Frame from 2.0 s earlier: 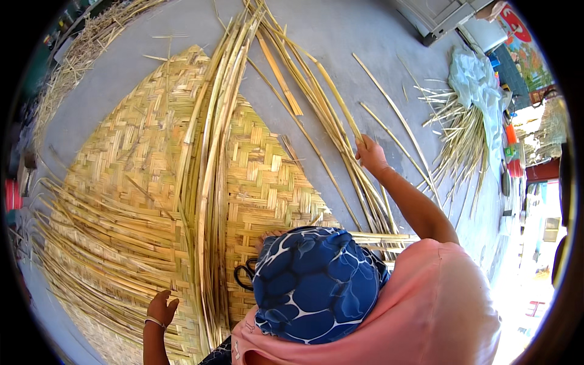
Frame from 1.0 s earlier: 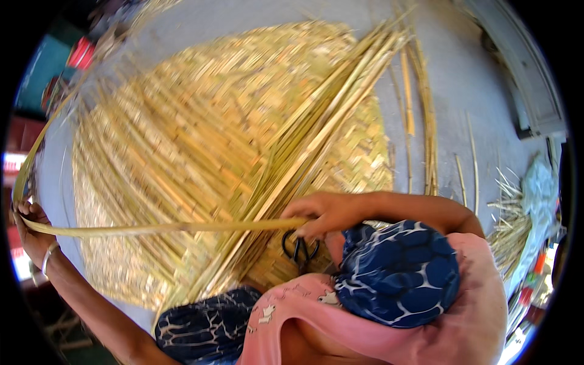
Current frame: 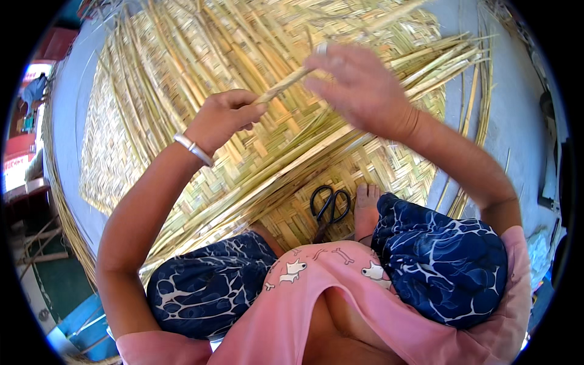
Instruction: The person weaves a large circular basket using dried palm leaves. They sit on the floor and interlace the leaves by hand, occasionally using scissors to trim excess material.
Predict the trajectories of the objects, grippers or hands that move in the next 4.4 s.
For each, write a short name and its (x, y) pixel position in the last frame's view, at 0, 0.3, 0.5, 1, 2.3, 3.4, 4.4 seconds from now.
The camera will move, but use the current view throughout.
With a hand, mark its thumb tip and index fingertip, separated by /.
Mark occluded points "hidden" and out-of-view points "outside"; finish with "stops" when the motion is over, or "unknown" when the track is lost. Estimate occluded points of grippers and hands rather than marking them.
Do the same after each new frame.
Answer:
long flat dried palm leaf strip: (285, 84) (330, 97) (331, 101) (329, 107) (343, 118) (321, 113) (312, 92)
left hand: (267, 109)/(265, 112) (300, 125)/(296, 126) (307, 114)/(305, 121) (310, 123)/(305, 124) (323, 149)/(290, 155) (285, 152)/(271, 155) (266, 115)/(264, 119)
right hand: (328, 96)/(315, 84) (348, 88)/(336, 87) (351, 88)/(335, 87) (349, 91)/(337, 95) (352, 91)/(352, 90) (380, 75)/(364, 78) (369, 62)/(354, 62)

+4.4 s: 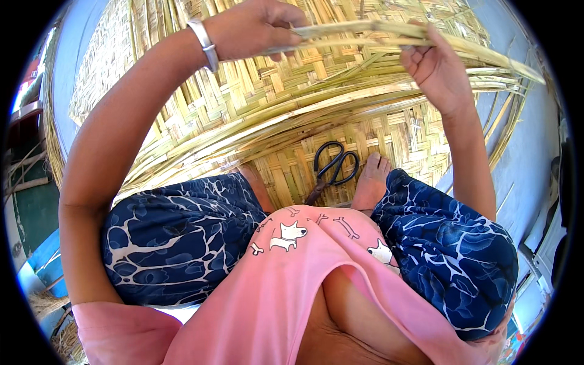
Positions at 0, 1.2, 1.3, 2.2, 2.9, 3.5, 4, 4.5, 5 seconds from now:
long flat dried palm leaf strip: (365, 33) outside outside outside outside outside (392, 10) (413, 18) (431, 35)
left hand: (306, 37)/(301, 42) (266, 19)/(263, 19) (264, 17)/(261, 18) outside/(281, 3) outside outside (256, 38)/(251, 48) (257, 60)/(253, 67) (263, 56)/(258, 64)
right hand: (433, 32)/(416, 26) outside outside outside outside outside outside/(413, 2) (409, 16)/(408, 18) (447, 30)/(446, 35)

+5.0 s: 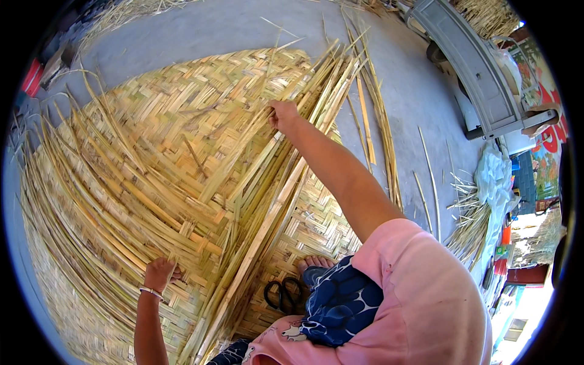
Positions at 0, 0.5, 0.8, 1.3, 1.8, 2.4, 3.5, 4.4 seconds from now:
long flat dried palm leaf strip: (260, 120) (229, 160) (210, 188) (213, 190) (216, 207) (216, 208) (181, 269) (178, 263)
left hand: (172, 260)/(174, 267) (176, 263)/(176, 268) (177, 255)/(178, 264) (177, 254)/(178, 262) (187, 263)/(184, 270) (185, 263)/(181, 270) (168, 310)/(167, 311) (148, 245)/(147, 250)
right hand: (267, 102)/(270, 106) (242, 135)/(245, 132) (209, 179)/(211, 171) (214, 179)/(225, 169) (221, 195)/(226, 187) (223, 194)/(228, 187) (182, 266)/(179, 264) (180, 269)/(182, 262)

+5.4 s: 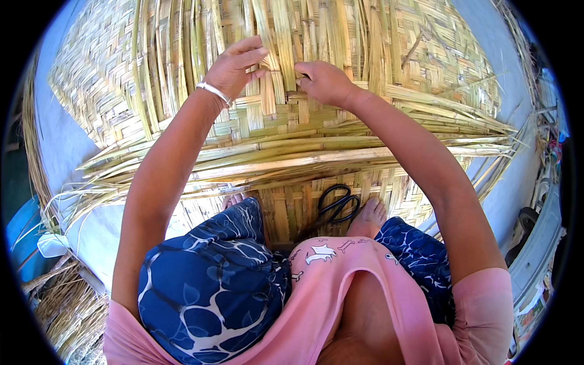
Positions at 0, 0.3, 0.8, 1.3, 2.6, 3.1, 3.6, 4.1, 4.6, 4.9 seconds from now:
long flat dried palm leaf strip: (299, 80) (296, 77) (297, 80) (298, 82) (262, 80) (270, 78) (270, 70) (252, 80) (242, 92) (208, 98)
left hand: (263, 50)/(268, 45) (251, 92)/(256, 78) (237, 87)/(235, 70) (254, 89)/(245, 87) (227, 58)/(222, 59) (253, 47)/(243, 53) (247, 45)/(238, 49) (213, 73)/(215, 63) (196, 105)/(198, 98) (159, 111)/(159, 104)
right hand: (303, 82)/(300, 77) (304, 79)/(302, 74) (307, 81)/(299, 73) (307, 79)/(303, 75) (260, 80)/(266, 78) (267, 84)/(279, 85) (266, 77)/(271, 75) (257, 85)/(261, 79) (263, 97)/(255, 87) (226, 97)/(221, 88)

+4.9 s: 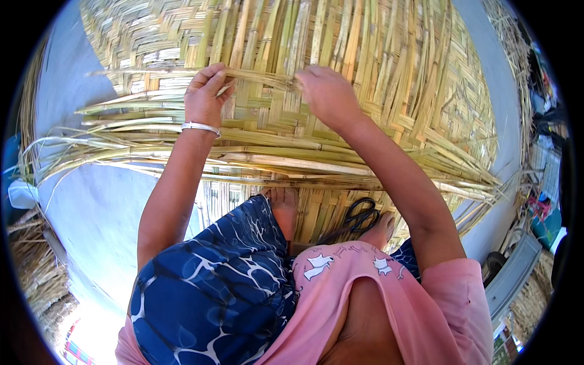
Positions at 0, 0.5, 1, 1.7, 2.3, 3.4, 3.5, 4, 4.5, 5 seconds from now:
long flat dried palm leaf strip: (285, 83) (280, 72) (298, 67) (291, 68) (279, 70) (280, 74) (279, 74) (278, 74) (277, 73) (251, 80)
left hand: (222, 74)/(223, 67) (249, 48)/(252, 44) (284, 44)/(273, 41) (278, 38)/(270, 34) (228, 42)/(232, 41) (252, 32)/(245, 38) (257, 42)/(248, 47) (248, 40)/(249, 49) (238, 49)/(236, 48) (213, 72)/(209, 78)
right hand: (304, 90)/(300, 79) (278, 79)/(285, 80) (294, 71)/(302, 81) (284, 71)/(287, 66) (281, 68)/(281, 61) (281, 65)/(280, 60) (281, 65)/(281, 60) (282, 62)/(282, 58) (283, 65)/(283, 60) (282, 77)/(282, 60)

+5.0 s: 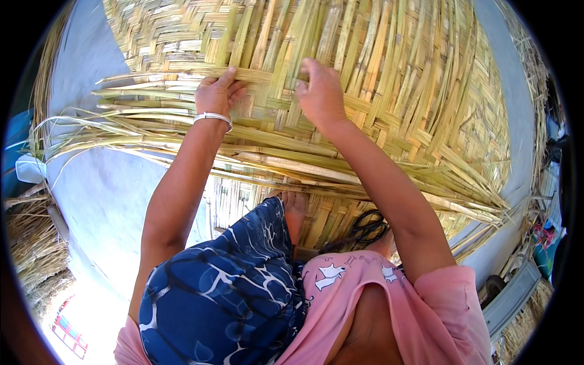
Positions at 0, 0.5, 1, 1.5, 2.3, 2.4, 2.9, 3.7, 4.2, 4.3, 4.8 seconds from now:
long flat dried palm leaf strip: (272, 80) (241, 71) (236, 73) (233, 69) (264, 59) (265, 59) (269, 57) (255, 66) stops
left hand: (234, 69)/(229, 74) (197, 65)/(197, 65) (206, 61)/(202, 69) (202, 59)/(198, 60) (245, 35)/(236, 21) (251, 36)/(238, 24) (254, 37)/(252, 35) (222, 48)/(224, 47) (227, 40)/(223, 49) (226, 41)/(223, 48) (212, 52)/(211, 53)
right hand: (303, 80)/(305, 63) (250, 76)/(250, 67) (246, 77)/(251, 73) (245, 71)/(249, 71) (262, 65)/(269, 67) (263, 65)/(270, 67) (267, 58)/(271, 61) (254, 70)/(253, 60) (255, 69)/(254, 58) (253, 70)/(256, 58) (257, 65)/(257, 56)

